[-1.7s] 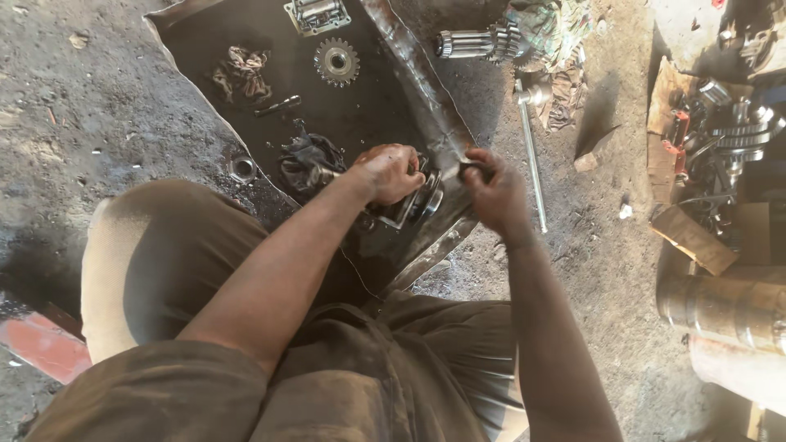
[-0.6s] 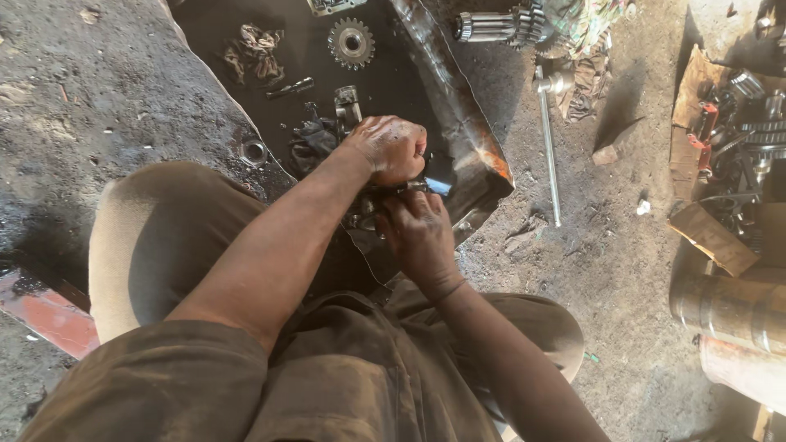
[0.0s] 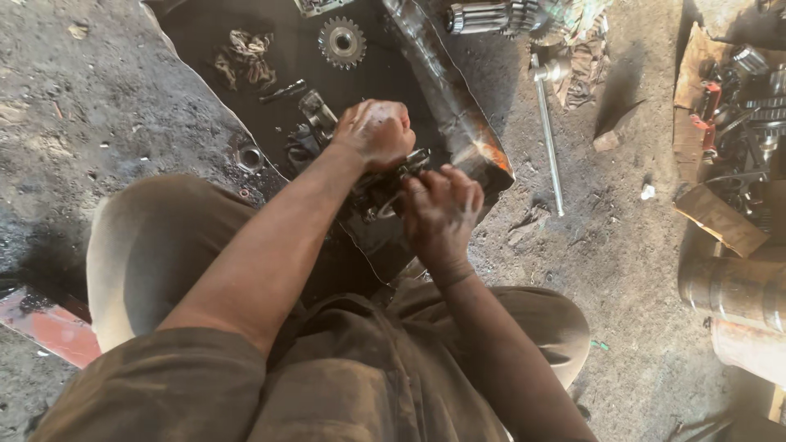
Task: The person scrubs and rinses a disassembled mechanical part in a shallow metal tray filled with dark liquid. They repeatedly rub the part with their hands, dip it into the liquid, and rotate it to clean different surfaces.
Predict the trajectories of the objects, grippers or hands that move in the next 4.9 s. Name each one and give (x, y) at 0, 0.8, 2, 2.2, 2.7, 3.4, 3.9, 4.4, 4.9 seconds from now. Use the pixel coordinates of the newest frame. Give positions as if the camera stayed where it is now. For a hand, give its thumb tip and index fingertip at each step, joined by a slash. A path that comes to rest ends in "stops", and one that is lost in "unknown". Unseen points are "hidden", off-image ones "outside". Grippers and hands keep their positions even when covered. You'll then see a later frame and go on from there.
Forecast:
metal gear housing assembly with round flange: (368, 182) (371, 185) (377, 153) (375, 153) (377, 139) (374, 149) (377, 152) (365, 141) (366, 146)
left hand: (406, 131)/(402, 130) (418, 141)/(416, 134) (379, 103)/(375, 109) (373, 102)/(372, 107) (377, 99)/(372, 102) (371, 96)/(367, 98) (380, 98)/(374, 100) (357, 88)/(351, 91) (363, 90)/(357, 92)
right hand: (401, 191)/(407, 179) (392, 208)/(391, 183) (395, 162)/(396, 154) (400, 160)/(402, 146) (402, 156)/(407, 140) (398, 172)/(401, 158) (386, 185)/(395, 153) (392, 176)/(397, 153) (379, 172)/(368, 165)

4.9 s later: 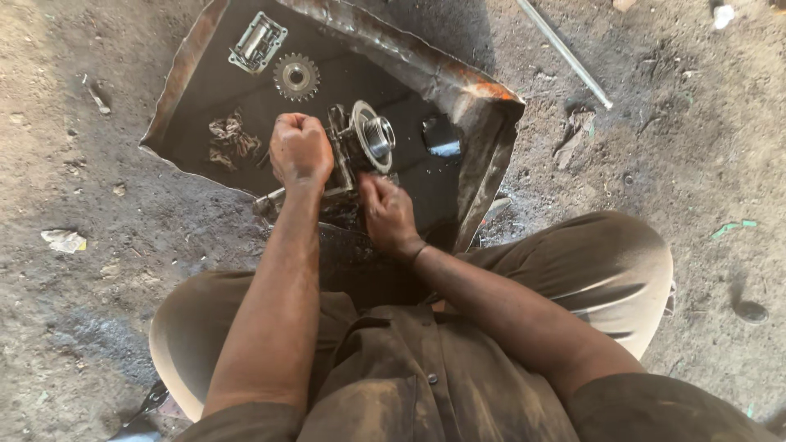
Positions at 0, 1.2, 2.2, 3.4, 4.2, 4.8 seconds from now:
metal gear housing assembly with round flange: (340, 162) (342, 164) (345, 169) (355, 155) (368, 164) (363, 165)
left hand: (307, 118)/(308, 121) (310, 116)/(310, 119) (318, 124)/(320, 124) (326, 111)/(323, 112) (344, 112)/(330, 104) (343, 108)/(337, 109)
right hand: (362, 179)/(355, 175) (370, 185)/(361, 182) (363, 174)/(352, 176) (367, 165)/(363, 154) (370, 131)/(366, 115) (372, 148)/(368, 116)

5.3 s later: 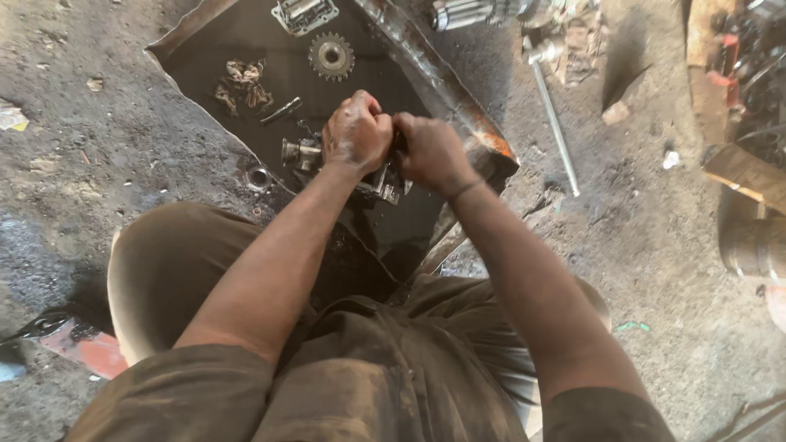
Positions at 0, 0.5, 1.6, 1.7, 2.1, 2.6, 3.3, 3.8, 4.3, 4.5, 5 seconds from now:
metal gear housing assembly with round flange: (375, 172) (374, 170) (365, 165) (364, 167) (365, 166) (378, 165) (375, 170) (374, 167) (377, 153) stops
small dark scrubbing rag: (399, 140) hidden (403, 103) (407, 118) (404, 119) hidden hidden hidden hidden hidden hidden
left hand: (382, 114)/(374, 109) (372, 109)/(364, 106) (368, 110)/(357, 105) (365, 109)/(356, 106) (365, 107)/(357, 106) (379, 114)/(370, 108) (378, 113)/(367, 107) (373, 109)/(364, 106) (364, 97)/(354, 99) (368, 102)/(364, 109) (380, 108)/(373, 112)
right hand: (391, 140)/(394, 129) (391, 141)/(393, 114) (396, 116)/(402, 91) (400, 123)/(405, 98) (402, 111)/(399, 102) (404, 113)/(405, 103) (402, 134)/(404, 129) (397, 132)/(395, 116) (401, 183)/(393, 129) (407, 177)/(388, 125) (403, 162)/(393, 107)

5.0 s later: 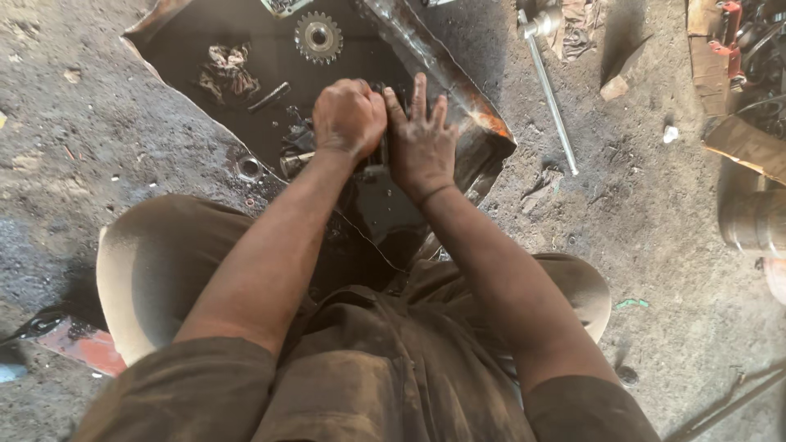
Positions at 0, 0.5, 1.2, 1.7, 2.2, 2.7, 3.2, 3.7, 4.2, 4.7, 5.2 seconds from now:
metal gear housing assembly with round flange: (376, 145) (378, 140) (377, 145) (374, 136) (368, 140) (368, 144) (341, 135) (349, 141) (356, 146) (348, 141) (344, 131)
left hand: (376, 91)/(369, 96) (366, 84)/(366, 90) (376, 90)/(372, 98) (364, 83)/(360, 90) (353, 85)/(354, 95) (354, 93)/(358, 99) (316, 90)/(328, 97) (325, 93)/(335, 100) (334, 98)/(344, 106) (324, 92)/(330, 101) (319, 88)/(327, 95)
right hand: (401, 148)/(390, 91) (410, 172)/(393, 124) (396, 165)/(394, 108) (406, 179)/(397, 133) (396, 166)/(389, 111) (402, 188)/(404, 149) (386, 167)/(376, 162) (359, 190)/(364, 163) (353, 204)/(373, 171) (343, 211)/(366, 166) (381, 172)/(377, 159)

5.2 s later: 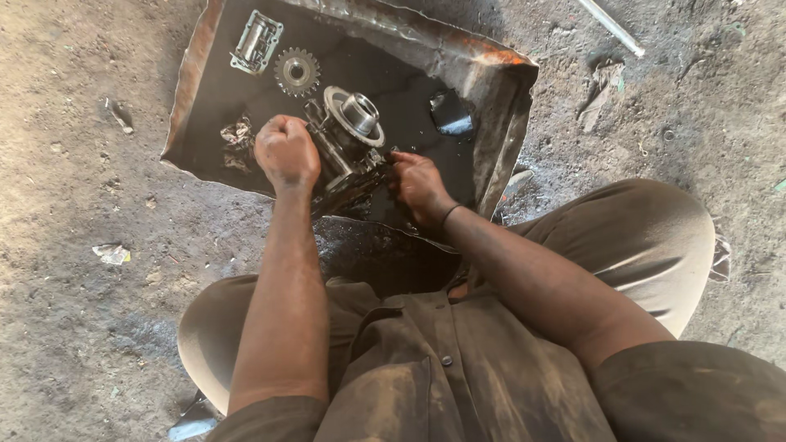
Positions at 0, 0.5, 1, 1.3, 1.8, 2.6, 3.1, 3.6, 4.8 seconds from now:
left hand: (291, 126)/(303, 126) (339, 121)/(315, 130) (321, 120)/(315, 133) (319, 114)/(310, 127) (322, 116)/(312, 126) (323, 119)/(313, 131) (319, 119)/(312, 132) (318, 117)/(310, 133) (307, 110)/(307, 139)
right hand: (391, 166)/(386, 154) (384, 184)/(383, 162) (377, 203)/(380, 153) (383, 207)/(379, 152) (373, 197)/(374, 156) (376, 182)/(372, 171) (376, 179)/(371, 167) (377, 175)/(374, 175) (366, 168)/(354, 171)

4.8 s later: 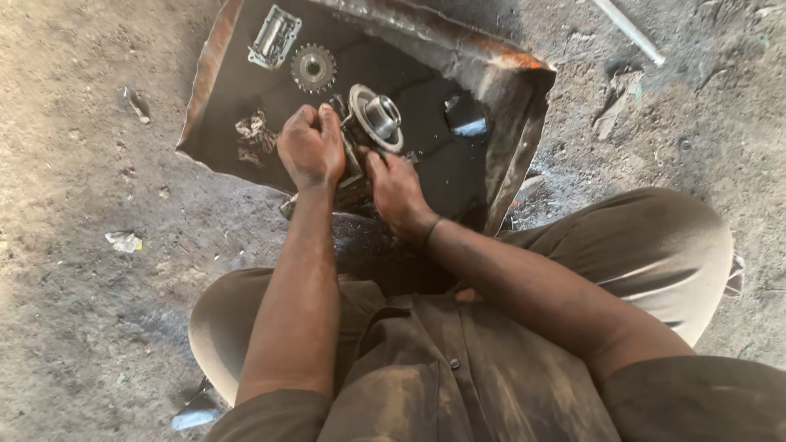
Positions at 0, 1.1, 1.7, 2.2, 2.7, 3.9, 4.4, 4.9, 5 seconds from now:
metal gear housing assembly with round flange: (351, 153) (352, 159) (361, 157) (365, 159) (362, 151) (361, 166) (374, 165) (369, 165) (366, 164)
small dark scrubbing rag: hidden hidden hidden hidden hidden (379, 99) (390, 90) (394, 92) (399, 113)
left hand: (325, 109)/(323, 138) (323, 111)/(322, 138) (341, 113)/(337, 137) (347, 112)/(343, 132) (340, 105)/(338, 128) (351, 106)/(349, 116) (367, 110)/(364, 117) stops
right hand: (379, 168)/(367, 171) (378, 158)/(367, 160) (377, 151)/(366, 168) (378, 148)/(371, 164) (392, 158)/(387, 171) (371, 99)/(376, 90) (384, 100)/(390, 96) (380, 100)/(385, 84) (387, 108)/(393, 94)

